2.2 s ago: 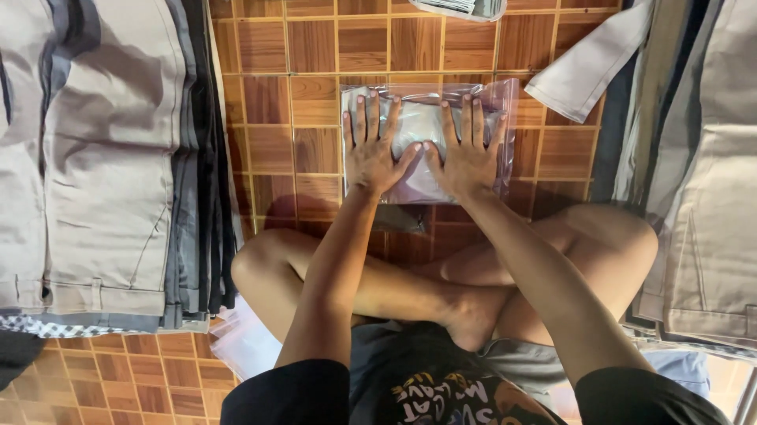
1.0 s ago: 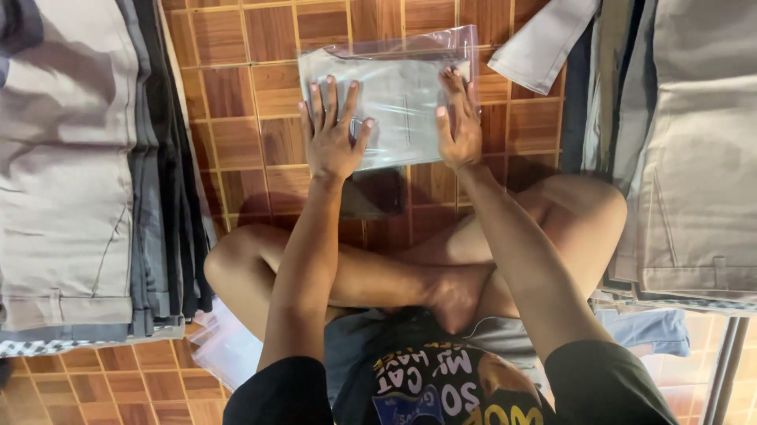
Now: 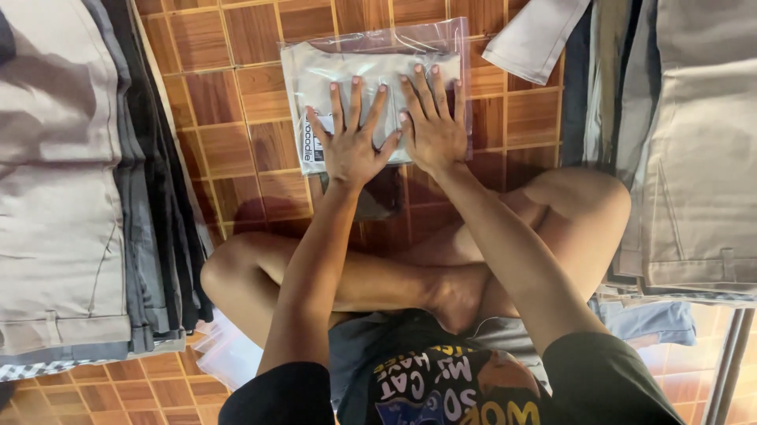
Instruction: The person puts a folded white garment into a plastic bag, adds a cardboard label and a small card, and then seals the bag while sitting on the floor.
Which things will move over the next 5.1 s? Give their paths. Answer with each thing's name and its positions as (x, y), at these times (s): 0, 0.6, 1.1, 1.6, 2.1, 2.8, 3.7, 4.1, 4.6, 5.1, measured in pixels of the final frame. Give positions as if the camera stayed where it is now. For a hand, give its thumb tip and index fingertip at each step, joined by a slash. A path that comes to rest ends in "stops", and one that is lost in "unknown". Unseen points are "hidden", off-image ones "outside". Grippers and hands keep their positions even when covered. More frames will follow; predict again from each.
clear plastic bag with folded white garment: (378, 99) (377, 102) (376, 98) (381, 96) (386, 101) (415, 198) (442, 219) (443, 222) (443, 228) (437, 230)
left hand: (402, 131)/(383, 87) (405, 131)/(382, 84) (433, 141)/(440, 111) (441, 154)/(442, 131) (328, 141)/(312, 144) (442, 187)/(425, 175) (418, 207)/(421, 215) (428, 213)/(429, 214) (436, 213)/(432, 216) (411, 214)/(405, 219)
right hand: (403, 113)/(403, 75) (476, 97)/(496, 96) (478, 113)/(484, 100) (462, 99)/(475, 99) (477, 91)/(476, 88) (467, 171)/(467, 179) (472, 186)/(477, 192) (465, 194)/(471, 200) (466, 208)/(470, 204) (477, 198)/(477, 202)

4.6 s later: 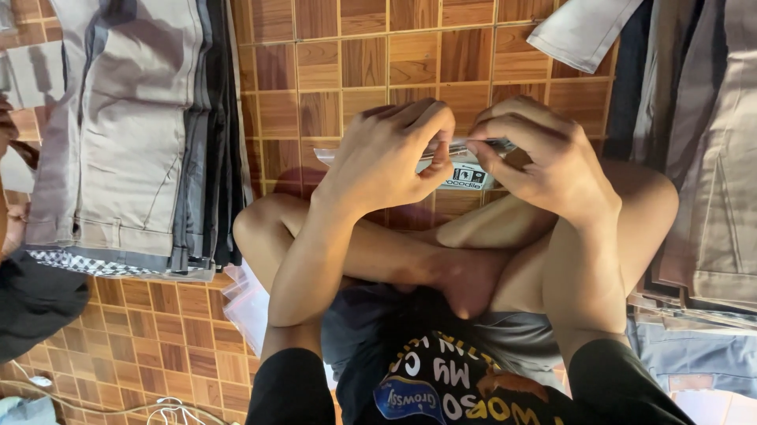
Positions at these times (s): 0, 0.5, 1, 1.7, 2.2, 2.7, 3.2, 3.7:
clear plastic bag with folded white garment: (447, 159) (442, 160) (435, 159) (439, 153) (462, 86) (441, 100) (427, 95) (401, 96)
left hand: (443, 146)/(436, 141) (417, 138)/(409, 141) (410, 140)/(414, 137) (449, 133)/(447, 142) (353, 99)/(353, 95) (362, 92)/(364, 99) (358, 94)/(350, 113) (372, 87)/(364, 97)
right hand: (472, 142)/(477, 137) (486, 135)/(485, 139) (481, 139)/(485, 138) (478, 142)/(483, 129) (551, 79)/(550, 86) (534, 59)/(538, 66) (522, 82)/(527, 97) (449, 91)/(457, 89)

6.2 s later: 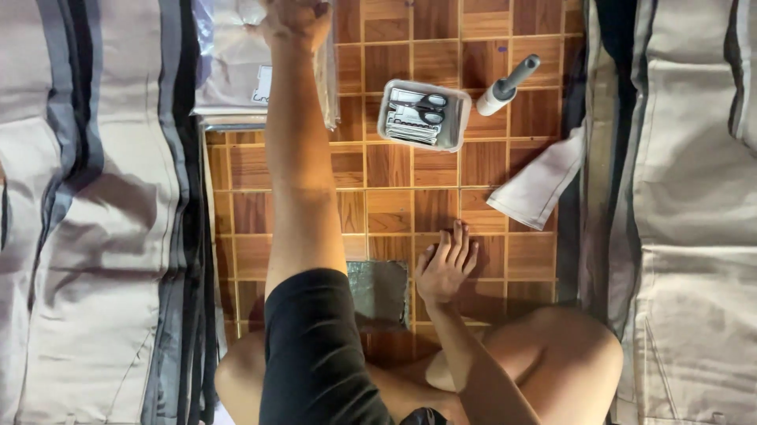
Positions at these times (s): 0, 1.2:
clear plastic bag with folded white garment: (260, 50) (270, 64)
left hand: (325, 9)/(317, 11) (314, 119)/(304, 110)

